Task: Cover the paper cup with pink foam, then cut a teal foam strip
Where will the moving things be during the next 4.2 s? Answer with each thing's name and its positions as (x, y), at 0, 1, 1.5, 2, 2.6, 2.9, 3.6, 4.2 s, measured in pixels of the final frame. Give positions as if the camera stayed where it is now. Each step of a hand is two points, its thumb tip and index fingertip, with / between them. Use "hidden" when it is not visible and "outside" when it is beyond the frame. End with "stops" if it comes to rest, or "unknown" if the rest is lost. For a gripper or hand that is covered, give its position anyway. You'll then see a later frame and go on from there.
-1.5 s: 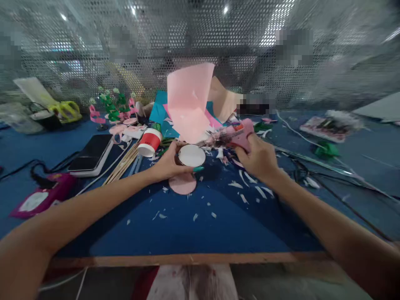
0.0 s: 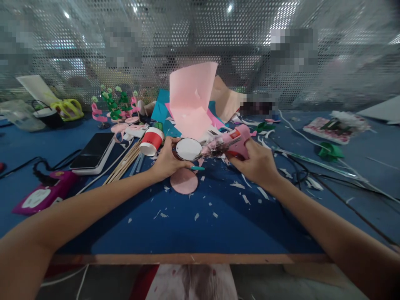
short dark paper cup with white bottom: (188, 150) (187, 149) (190, 153) (197, 163) (196, 163) (194, 162) (192, 157) (195, 162)
pink hot glue gun: (231, 143) (236, 139) (238, 136) (228, 143) (225, 145) (224, 145) (231, 145) (225, 147)
left hand: (195, 167)/(180, 141) (195, 164)/(179, 142) (198, 171)/(185, 144) (199, 182)/(194, 153) (199, 181)/(194, 153) (198, 180)/(193, 151) (198, 177)/(191, 150) (199, 181)/(194, 152)
right hand: (226, 153)/(232, 144) (236, 149)/(238, 144) (229, 147)/(243, 139) (224, 153)/(232, 145) (229, 154)/(230, 149) (230, 154)/(229, 149) (235, 154)/(233, 147) (223, 158)/(228, 148)

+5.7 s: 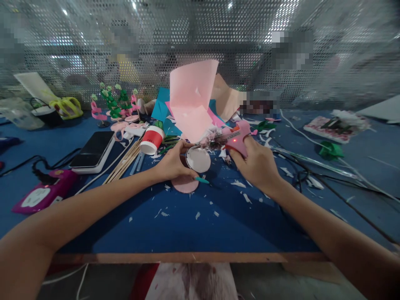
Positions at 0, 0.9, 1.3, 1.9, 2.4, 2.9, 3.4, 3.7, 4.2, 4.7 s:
short dark paper cup with white bottom: (196, 159) (196, 157) (194, 154) (191, 149) (188, 147) (189, 147) (189, 147) (190, 149) (194, 152) (194, 152)
pink hot glue gun: (231, 137) (236, 135) (240, 134) (242, 133) (241, 134) (242, 135) (239, 137) (240, 134) (239, 135) (237, 136)
left hand: (200, 180)/(194, 149) (200, 176)/(193, 147) (199, 172)/(190, 145) (197, 164)/(185, 141) (197, 159)/(183, 139) (196, 161)/(183, 140) (196, 161)/(184, 140) (197, 164)/(185, 140) (197, 169)/(189, 143) (197, 170)/(190, 144)
right hand: (230, 149)/(233, 143) (238, 146)/(241, 144) (237, 145)/(244, 140) (244, 144)/(246, 142) (243, 146)/(244, 143) (235, 146)/(245, 141) (237, 149)/(242, 145) (239, 146)/(245, 142) (234, 147)/(241, 142) (236, 148)/(238, 146)

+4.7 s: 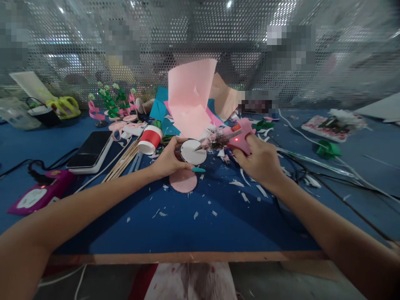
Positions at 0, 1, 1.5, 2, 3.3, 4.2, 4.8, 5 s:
short dark paper cup with white bottom: (192, 152) (189, 151) (191, 153) (191, 154) (176, 137) (196, 160) stops
pink hot glue gun: (234, 136) (252, 126) (253, 131) (253, 134) stops
pink foam circle: (183, 181) (183, 181) (183, 181) (183, 181) (183, 181) (229, 121) (225, 122) (225, 123)
left hand: (195, 169)/(187, 143) (195, 165)/(184, 143) (195, 166)/(187, 145) (195, 166)/(186, 146) (183, 144)/(168, 133) (197, 175)/(193, 149) stops
right hand: (233, 148)/(236, 145) (245, 138)/(256, 139) unknown

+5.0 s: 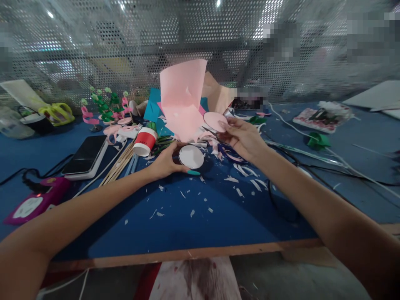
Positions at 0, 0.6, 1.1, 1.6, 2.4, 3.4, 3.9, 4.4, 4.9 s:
pink foam circle: (216, 122) (210, 150) stops
left hand: (191, 172)/(189, 146) (190, 166)/(182, 142) stops
right hand: (221, 125)/(226, 122) (210, 145)/(210, 137) (205, 151)/(202, 145) (206, 152)/(203, 146) (219, 132)/(220, 128) (217, 138)/(218, 135) (227, 122)/(231, 130) (223, 129)/(222, 119) (224, 131)/(225, 121)

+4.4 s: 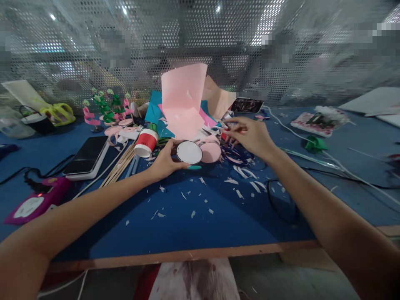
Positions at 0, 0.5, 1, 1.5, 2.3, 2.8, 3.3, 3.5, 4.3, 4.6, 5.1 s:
short dark paper cup with white bottom: (188, 152) (188, 152) (188, 152) (189, 151) (188, 152) (188, 152) (188, 152) (188, 151) (186, 153) (180, 156) (179, 156)
pink foam circle: (211, 152) (211, 152) (211, 152) (211, 152) (211, 152) (211, 152) (211, 151) (213, 149) (205, 145) (195, 151) (193, 153)
right hand: (224, 132)/(223, 121) (225, 133)/(226, 123) (226, 133)/(225, 129) (224, 134)/(225, 132) (227, 129)/(229, 131) (216, 136)/(225, 142) (209, 148)/(223, 139) (211, 143)/(223, 136) (207, 137)/(218, 142) (198, 143)/(210, 147) (196, 144)/(209, 148)

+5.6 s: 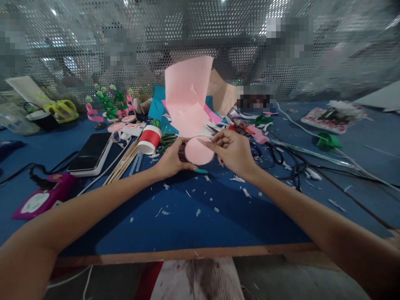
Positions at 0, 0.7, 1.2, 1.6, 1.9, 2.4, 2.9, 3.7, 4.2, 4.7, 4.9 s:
short dark paper cup with white bottom: (182, 153) (183, 153) (182, 153) (182, 152) (189, 149) (199, 145) hidden hidden hidden (201, 151) hidden
left hand: (201, 171)/(193, 143) (200, 171)/(193, 143) (199, 169)/(193, 141) (200, 168)/(195, 133) (195, 152)/(195, 138) (193, 154)/(193, 149) (194, 153)/(193, 149) (193, 150)/(192, 147) (192, 146)/(193, 146) (196, 159)/(200, 144) (192, 150)/(193, 146)
right hand: (201, 142)/(214, 146) (200, 144)/(212, 146) (207, 138)/(220, 136) (200, 147)/(205, 151) (201, 151)/(209, 152) (204, 151)/(209, 153) (201, 153)/(206, 152) (199, 153)/(205, 155) (198, 150)/(205, 154) (206, 144)/(208, 151) (212, 134)/(211, 155)

